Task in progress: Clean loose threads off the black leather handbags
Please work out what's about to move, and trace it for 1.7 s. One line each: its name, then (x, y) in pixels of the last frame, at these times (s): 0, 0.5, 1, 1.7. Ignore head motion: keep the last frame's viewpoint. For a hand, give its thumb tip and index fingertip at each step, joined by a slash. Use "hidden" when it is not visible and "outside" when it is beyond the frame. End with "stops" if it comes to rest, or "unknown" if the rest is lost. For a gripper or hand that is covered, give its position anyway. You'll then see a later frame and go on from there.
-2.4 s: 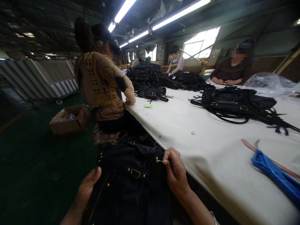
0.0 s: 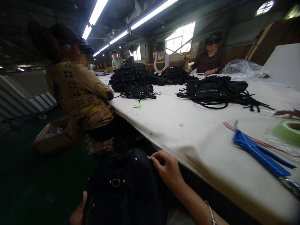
black leather handbag with brass buckle: (123, 190) (124, 190) (122, 191) (120, 217)
small white scrap: (150, 157) (149, 158) (153, 155) (151, 206)
left hand: (91, 195)/(89, 195) (92, 195)/(91, 193) (92, 198)/(89, 196) (93, 206)/(108, 197)
right hand: (153, 158)/(151, 160) (150, 160)/(149, 162) (155, 152)/(155, 158) (157, 207)/(155, 212)

